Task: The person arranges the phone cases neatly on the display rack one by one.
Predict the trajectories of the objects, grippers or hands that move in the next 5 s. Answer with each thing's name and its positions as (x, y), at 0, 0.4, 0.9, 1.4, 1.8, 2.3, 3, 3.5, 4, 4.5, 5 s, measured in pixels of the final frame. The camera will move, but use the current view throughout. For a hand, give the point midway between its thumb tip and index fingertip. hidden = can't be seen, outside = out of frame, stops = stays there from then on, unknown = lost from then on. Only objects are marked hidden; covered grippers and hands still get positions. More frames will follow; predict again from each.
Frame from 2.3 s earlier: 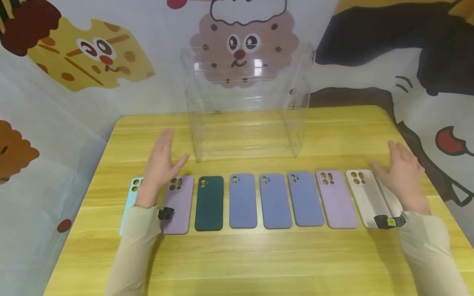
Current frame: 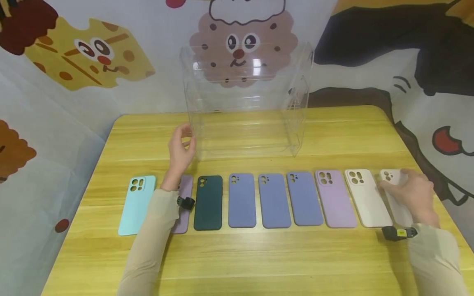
white phone case with small camera cutout: (398, 197) (397, 190) (388, 175) (368, 159) (354, 148) (329, 132) (275, 102) (234, 75) (219, 67) (215, 64) (209, 71)
right hand: (397, 178) (397, 169) (389, 153) (369, 137) (353, 126) (331, 109) (275, 77) (234, 47) (218, 38) (214, 36) (207, 46)

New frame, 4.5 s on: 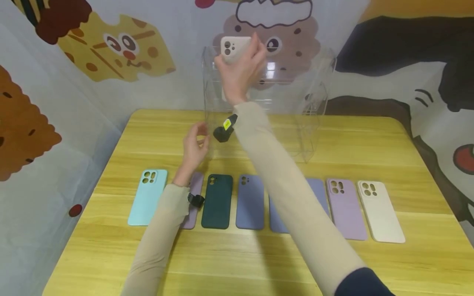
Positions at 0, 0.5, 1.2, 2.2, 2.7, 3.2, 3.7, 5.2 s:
white phone case with small camera cutout: (236, 69) (229, 75) (224, 76) stops
right hand: (238, 42) (231, 50) (226, 53) (279, 93) (306, 126) (341, 157) (369, 180) (383, 196)

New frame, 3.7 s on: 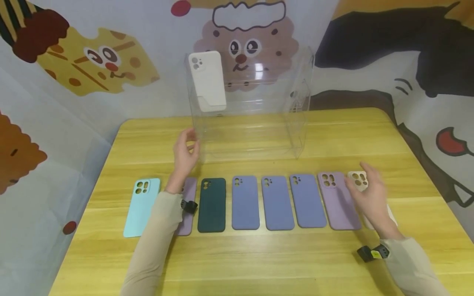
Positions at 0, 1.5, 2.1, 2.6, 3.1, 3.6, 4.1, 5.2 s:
cream phone case with large camera cutout: (370, 200) (371, 197) (370, 179) (361, 155) (337, 133) (307, 118) (272, 93) (252, 66)
right hand: (357, 172) (372, 186) (373, 165) (363, 141) (339, 122) (308, 106) (273, 80) (251, 55)

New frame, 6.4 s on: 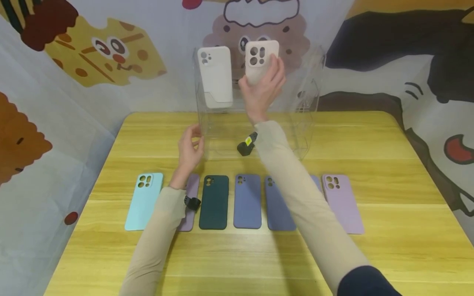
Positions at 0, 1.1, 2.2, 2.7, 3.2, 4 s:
right hand: (261, 64) (272, 90) (297, 153) (325, 171) (341, 181) (339, 183)

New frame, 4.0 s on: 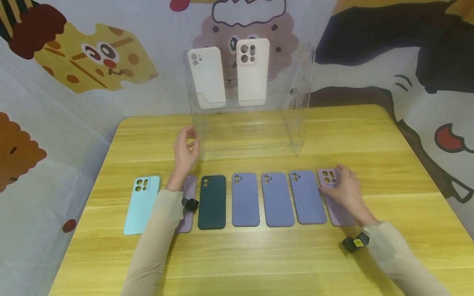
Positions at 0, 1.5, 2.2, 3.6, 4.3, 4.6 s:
lilac phone case: (338, 197) (330, 139) (306, 80) (291, 64) (289, 71) (288, 71)
right hand: (333, 178) (330, 116) (309, 52) (296, 40) (293, 50) (293, 50)

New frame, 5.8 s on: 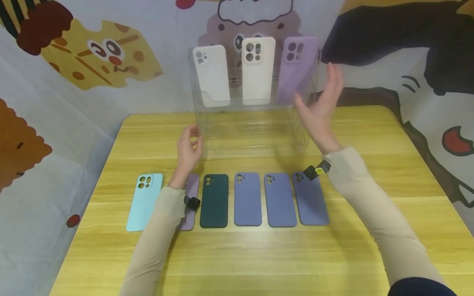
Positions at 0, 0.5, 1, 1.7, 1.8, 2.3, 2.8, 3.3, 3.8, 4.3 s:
periwinkle blue phone case: (310, 198) (310, 198) (310, 198) (310, 198) (310, 198) (311, 198) (314, 198) (313, 185) (294, 166) (267, 142)
right hand: (315, 78) (317, 109) (316, 139) (309, 174) (309, 175) (305, 180) (306, 181) (308, 168) (290, 149) (264, 124)

